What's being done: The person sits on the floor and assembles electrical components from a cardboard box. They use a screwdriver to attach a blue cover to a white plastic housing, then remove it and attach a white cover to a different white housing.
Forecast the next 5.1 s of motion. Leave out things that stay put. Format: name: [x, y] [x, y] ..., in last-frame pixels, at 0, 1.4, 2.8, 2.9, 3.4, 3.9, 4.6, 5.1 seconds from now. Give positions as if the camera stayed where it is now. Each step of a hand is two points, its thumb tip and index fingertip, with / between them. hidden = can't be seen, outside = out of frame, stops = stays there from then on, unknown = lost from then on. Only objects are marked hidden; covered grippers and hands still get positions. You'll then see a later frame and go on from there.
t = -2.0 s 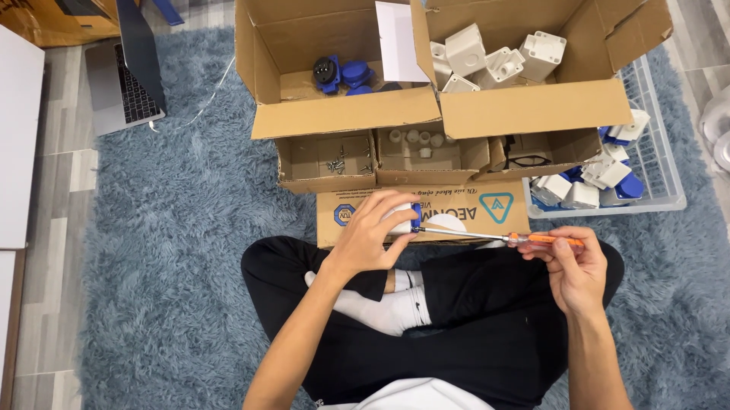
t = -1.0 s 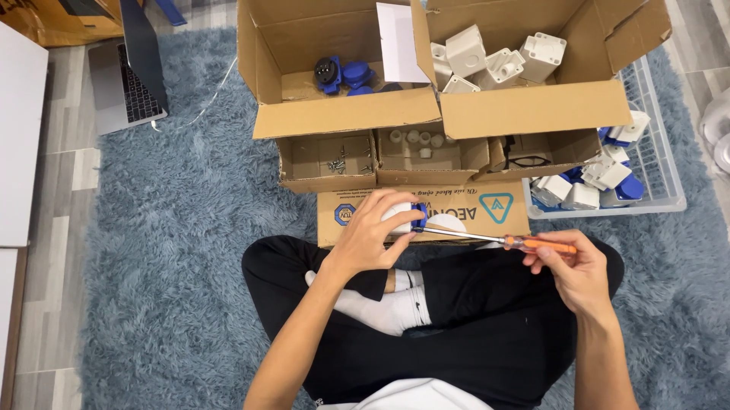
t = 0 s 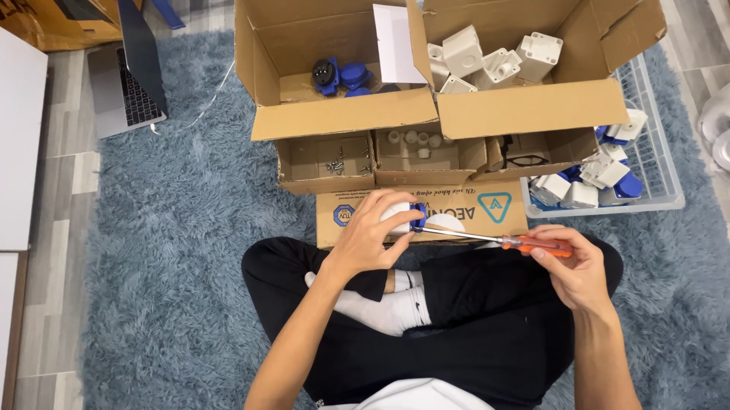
right hand: [535, 254]/[539, 240] [528, 257]/[534, 240] [529, 257]/[534, 231] [527, 257]/[529, 229] [531, 254]/[532, 237] [532, 235]/[522, 237] [534, 238]/[530, 232] [537, 253]/[543, 244]

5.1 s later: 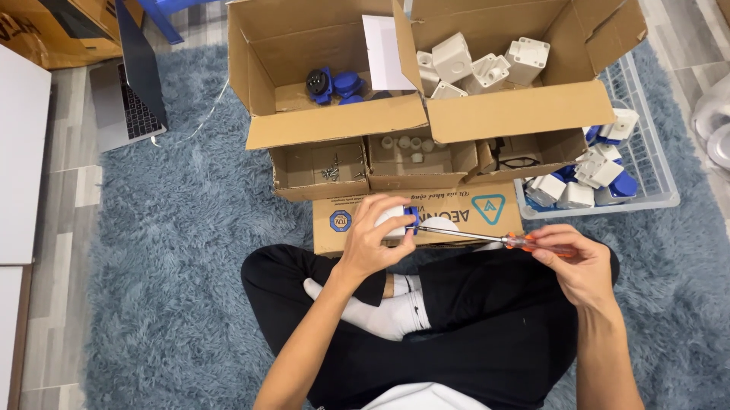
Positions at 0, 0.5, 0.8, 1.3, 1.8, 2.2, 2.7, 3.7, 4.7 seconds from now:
orange-handled screwdriver: [502, 239] [510, 233] [507, 237] [508, 234] [504, 241] [505, 254] [513, 244] [511, 224] [500, 232]
white plastic housing: [391, 222] [391, 223] [391, 223] [392, 224] [392, 226] [390, 224] [393, 219] [390, 204] [392, 210]
blue socket cover with black insert: [412, 221] [411, 223] [411, 223] [412, 224] [412, 226] [412, 223] [415, 216] [409, 198] [411, 206]
left hand: [410, 228]/[413, 221] [386, 204]/[387, 201] [342, 177]/[336, 181] [417, 242]/[398, 199] [414, 248]/[397, 201] [411, 246]/[393, 198] [415, 236]/[403, 203] [406, 218]/[400, 214] [409, 225]/[412, 213]
right hand: [533, 255]/[539, 245] [548, 249]/[550, 240] [544, 253]/[545, 245] [542, 259]/[545, 243] [555, 252]/[548, 242] [565, 250]/[552, 242] [565, 229]/[550, 227] [568, 216]/[559, 212] [546, 221]/[542, 223]

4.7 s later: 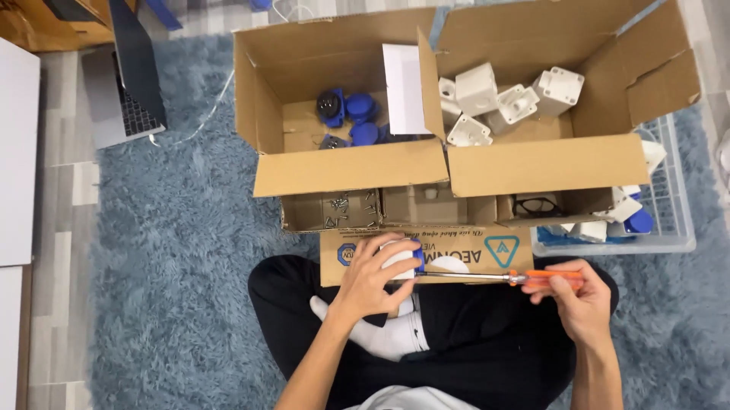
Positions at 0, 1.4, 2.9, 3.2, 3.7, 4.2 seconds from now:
right hand: [554, 275]/[548, 274] [534, 294]/[536, 273] [536, 273]/[528, 272] [534, 291]/[539, 277] [535, 283]/[534, 272] [541, 276]/[532, 272]

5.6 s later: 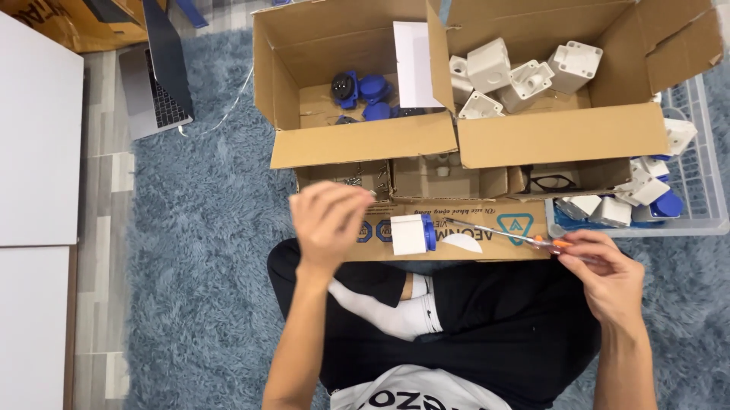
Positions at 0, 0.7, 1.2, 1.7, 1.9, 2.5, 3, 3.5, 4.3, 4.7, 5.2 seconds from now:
orange-handled screwdriver: [527, 239] [492, 224] [488, 224] [492, 223] [492, 223] [492, 223] [492, 223] [478, 221] [470, 274] [474, 290] [468, 297]
white plastic housing: [407, 235] [413, 237] [411, 236] [426, 228] [426, 235] stops
blue socket cover with black insert: [429, 232] [431, 240] [423, 240] [424, 243] [430, 258] [422, 263] [377, 259] [386, 260] [398, 269] [394, 272] [392, 273]
left hand: [367, 196]/[369, 199] [435, 257]/[436, 212] [431, 261]/[433, 221] [436, 266]/[434, 230] [438, 280]/[432, 250] [430, 281]/[415, 255] [370, 274]/[369, 244] [364, 261]/[388, 239] [380, 257]/[405, 252] [389, 264]/[406, 254] [392, 261]/[408, 259]
right hand: [561, 259]/[567, 253] [519, 237]/[523, 226] [507, 238]/[517, 226] [449, 252]/[449, 240] [450, 249]/[444, 235] [468, 259]/[455, 258] [605, 179]/[608, 158] [472, 235]/[470, 228] [489, 285]/[476, 277] [479, 292]/[454, 285] [475, 297]/[441, 287]

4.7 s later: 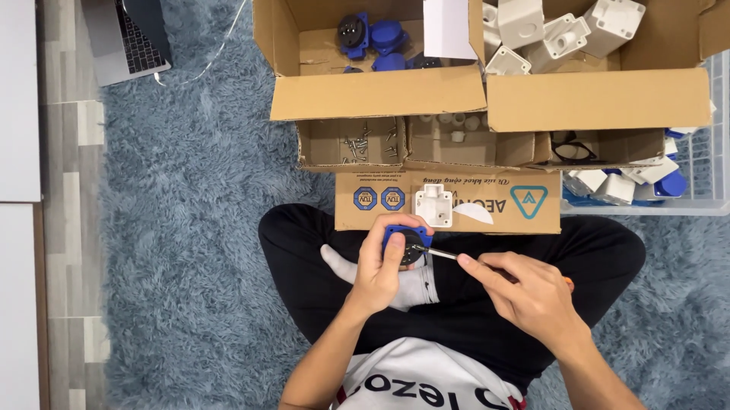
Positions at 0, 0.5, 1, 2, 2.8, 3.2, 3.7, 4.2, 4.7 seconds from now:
orange-handled screwdriver: [485, 265] [476, 272] [478, 270] [469, 271] [476, 272] [474, 272] [473, 268] [458, 294] [536, 204]
blue socket cover with black insert: [407, 245] [404, 246] [395, 240] [398, 240] [382, 234] [393, 235] [403, 229] [393, 234] [383, 227]
left hand: [400, 235]/[417, 226] [403, 233]/[418, 231] [386, 225]/[403, 223] [390, 222]/[407, 225] [365, 219]/[387, 214] [378, 221]/[399, 217] [383, 211]/[408, 210] [370, 236]/[394, 212] [396, 246]/[385, 205]
right hand: [489, 267]/[464, 260] [483, 273]/[451, 262] [476, 267]/[446, 252] [461, 269]/[436, 253] [478, 271]/[440, 258] [475, 269]/[437, 259] [458, 267]/[428, 260] [457, 286]/[432, 272] [517, 202]/[501, 198]

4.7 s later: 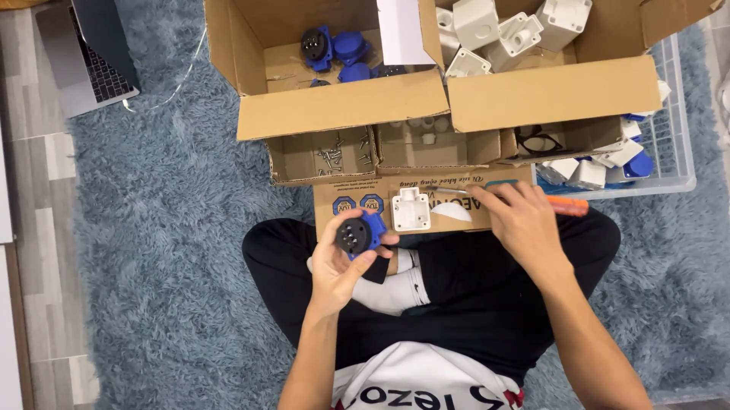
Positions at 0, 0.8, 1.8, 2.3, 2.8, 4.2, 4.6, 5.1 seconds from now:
blue socket cover with black insert: [359, 235] [404, 247] [401, 253] [399, 239] [404, 238] [367, 243] [312, 114] [338, 52]
left hand: [374, 252]/[360, 212] [384, 244]/[412, 219] [373, 233]/[409, 232] [414, 255]/[401, 215] [406, 256]/[401, 211] [398, 255]/[370, 223] [295, 128]/[314, 67] [345, 55]/[351, 46]
right hand: [490, 196]/[474, 193] [403, 269]/[407, 235] [398, 267]/[406, 238] [434, 240]/[426, 209] [430, 241]/[425, 222] [433, 239]/[422, 225] [444, 214]/[441, 208] [450, 217]/[447, 212]

